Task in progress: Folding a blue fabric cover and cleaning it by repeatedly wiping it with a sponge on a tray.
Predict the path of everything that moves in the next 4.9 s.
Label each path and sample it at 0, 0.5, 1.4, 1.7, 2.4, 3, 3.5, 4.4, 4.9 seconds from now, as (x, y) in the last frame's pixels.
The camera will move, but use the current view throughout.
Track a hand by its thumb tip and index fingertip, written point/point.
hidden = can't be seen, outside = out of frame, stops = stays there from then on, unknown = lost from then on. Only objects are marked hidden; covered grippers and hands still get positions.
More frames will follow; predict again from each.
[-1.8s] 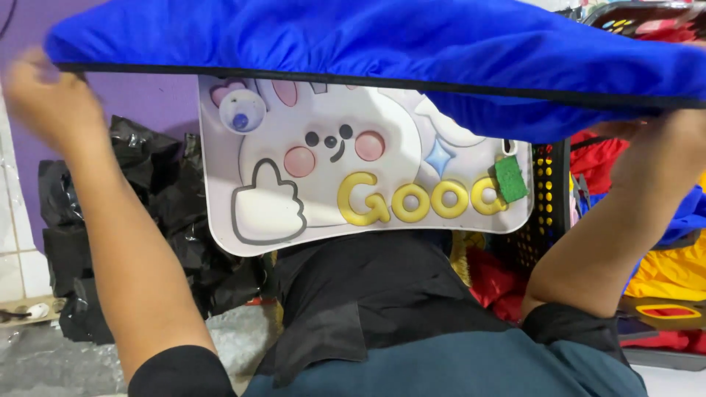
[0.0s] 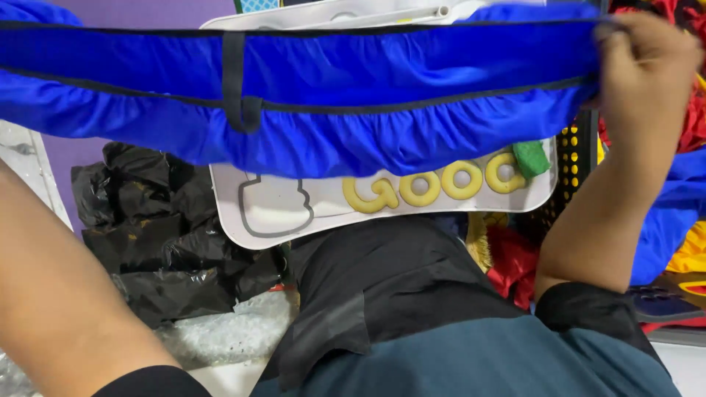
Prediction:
blue fabric cover with black elastic trim: (303, 94) (317, 85) (324, 82) (345, 86) (342, 86) (336, 74) (328, 62) (339, 89) (337, 92)
right hand: (608, 43)/(594, 37) (648, 12)/(640, 16) (532, 127)/(538, 115) (517, 139)/(520, 124) (478, 164)/(472, 145) (460, 170)/(458, 156) (466, 173)/(462, 166) (464, 182)/(460, 176) (447, 96)/(448, 90)

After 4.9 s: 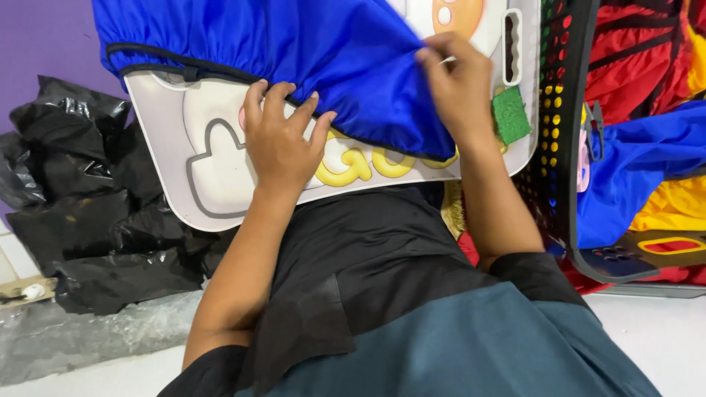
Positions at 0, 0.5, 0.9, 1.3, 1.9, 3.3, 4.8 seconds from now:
blue fabric cover with black elastic trim: (292, 46) (280, 41) (272, 41) (267, 40) (275, 42) (286, 38) (270, 34)
green scouring sponge: (510, 115) (510, 115) (510, 115) (510, 115) (510, 115) (510, 115) (410, 39)
left hand: (329, 111)/(315, 97) (330, 107)/(310, 102) (317, 110)/(309, 100) (326, 107)/(308, 110) (328, 106)/(307, 109) (344, 118)/(336, 106) (338, 152)/(357, 139)
right hand: (424, 52)/(426, 45) (380, 38)/(380, 26) (413, 12)/(399, 23) (381, 46)/(375, 39) outside (439, 126)/(434, 130) (407, 43)/(404, 32)

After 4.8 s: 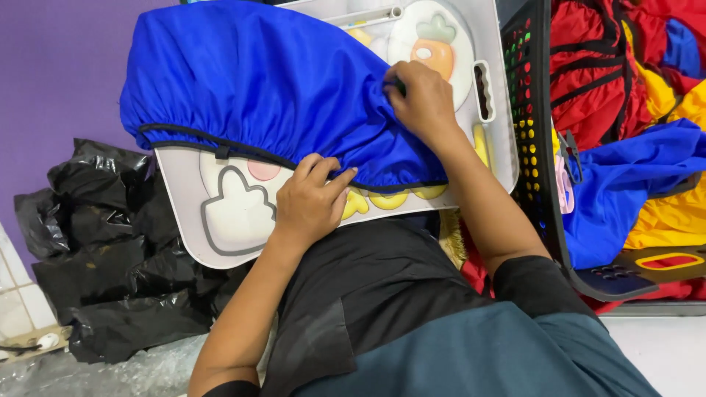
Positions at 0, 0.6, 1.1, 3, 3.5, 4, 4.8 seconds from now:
blue fabric cover with black elastic trim: (276, 88) (274, 99) (277, 96) (286, 94) (300, 95) (292, 94) (286, 101)
green scouring sponge: (396, 85) (451, 52) (393, 117) (301, 131) (373, 112) (454, 107) (278, 147)
left hand: (338, 183)/(354, 171) (333, 188)/(351, 173) (336, 189)/(350, 171) (293, 167)/(305, 165) (295, 167)/(306, 163) (294, 166)/(305, 168) (265, 180)/(262, 165)
right hand: (393, 88)/(390, 79) (449, 59)/(455, 36) (405, 115)/(403, 106) (317, 116)/(306, 117) (400, 106)/(383, 110) (462, 116)/(456, 113) (297, 129)/(293, 139)

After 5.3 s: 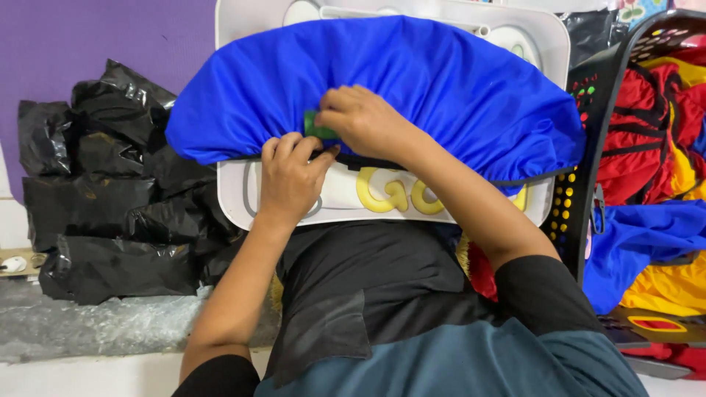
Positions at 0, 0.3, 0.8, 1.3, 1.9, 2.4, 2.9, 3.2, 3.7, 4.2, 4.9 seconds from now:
blue fabric cover with black elastic trim: (375, 83) (372, 101) (370, 100) (380, 89) (411, 90) (411, 94) (417, 89) (419, 94) (392, 97) (394, 102) (421, 99)
green scouring sponge: (318, 124) (365, 32) (364, 34) (282, 54) (306, 4) (424, 38) (511, 63) (543, 162) (515, 193) (527, 178) (606, 195)
left hand: (331, 155)/(331, 159) (335, 158)/(348, 154) (290, 170)/(293, 154) (287, 170)/(292, 149) (292, 168)/(295, 148) (294, 167)/(298, 150) (290, 166)/(292, 154) (328, 160)/(320, 146) (384, 159)/(389, 155) (384, 165)/(391, 157) (407, 169)/(421, 155)
right hand: (329, 108)/(327, 116) (385, 46)/(369, 35) (379, 38)/(369, 30) (306, 64)/(297, 60) (313, 20)/(313, 15) unknown

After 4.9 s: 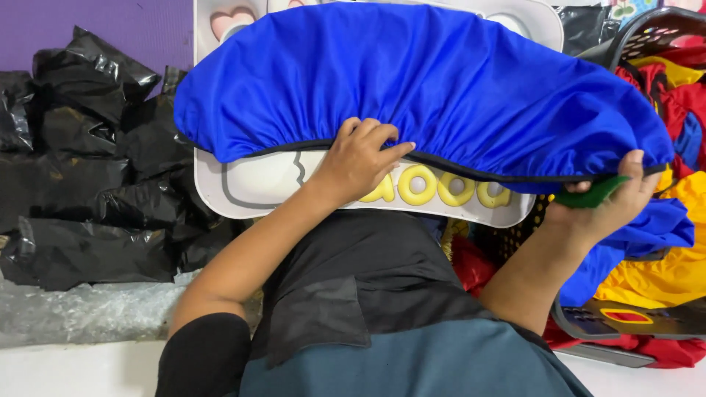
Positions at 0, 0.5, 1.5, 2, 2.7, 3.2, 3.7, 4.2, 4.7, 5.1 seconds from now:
blue fabric cover with black elastic trim: (414, 88) (347, 77) (331, 102) (331, 104) (322, 98) (322, 102) stops
green scouring sponge: (590, 193) hidden hidden hidden (490, 156) (461, 53) (444, 63) (488, 68) (385, 112) (354, 135)
left hand: (396, 159)/(411, 146) (345, 107)/(337, 99) (214, 139)/(193, 108) (292, 144)/(263, 91) (390, 187)/(420, 159) (389, 194)/(408, 175) (366, 188)/(402, 176) (334, 189)/(370, 179) (252, 131)/(258, 124) (237, 100)/(239, 93)
right hand: (637, 150)/(647, 137) (365, 166)/(350, 148) (429, 149)/(417, 129) (403, 157)/(407, 140) (508, 144)/(498, 143) (462, 60)/(468, 55) (446, 65)/(446, 59) (487, 72)/(494, 68) (395, 114)/(397, 107) (358, 136)/(362, 124)

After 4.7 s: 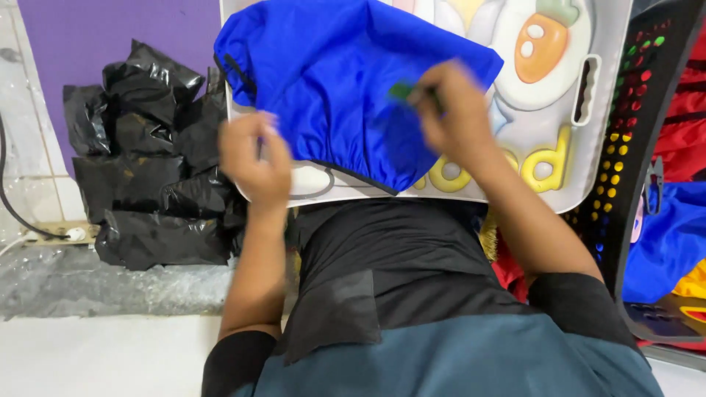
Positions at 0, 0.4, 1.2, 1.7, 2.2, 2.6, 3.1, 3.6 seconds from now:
blue fabric cover with black elastic trim: (347, 86) (350, 86) (349, 77) (351, 79) (349, 73) (360, 73) (315, 64) outside
green scouring sponge: (408, 93) (378, 119) (377, 123) (468, 9) (466, 1) (472, 73) (487, 114) (503, 108)
left hand: (270, 123)/(277, 116) (262, 92)/(263, 85) (213, 70)/(213, 53) (337, 121)/(328, 76) (264, 85)/(230, 56) (243, 51)/(230, 50) (170, 34)/(170, 39) (397, 158)/(383, 126)
right hand: (420, 94)/(420, 87) (383, 120)/(386, 107) (386, 120)/(389, 114) (466, 18)/(474, 15) (475, 3)/(479, 13) (476, 78)/(490, 76) (497, 114)/(510, 116) (517, 102)/(524, 107)

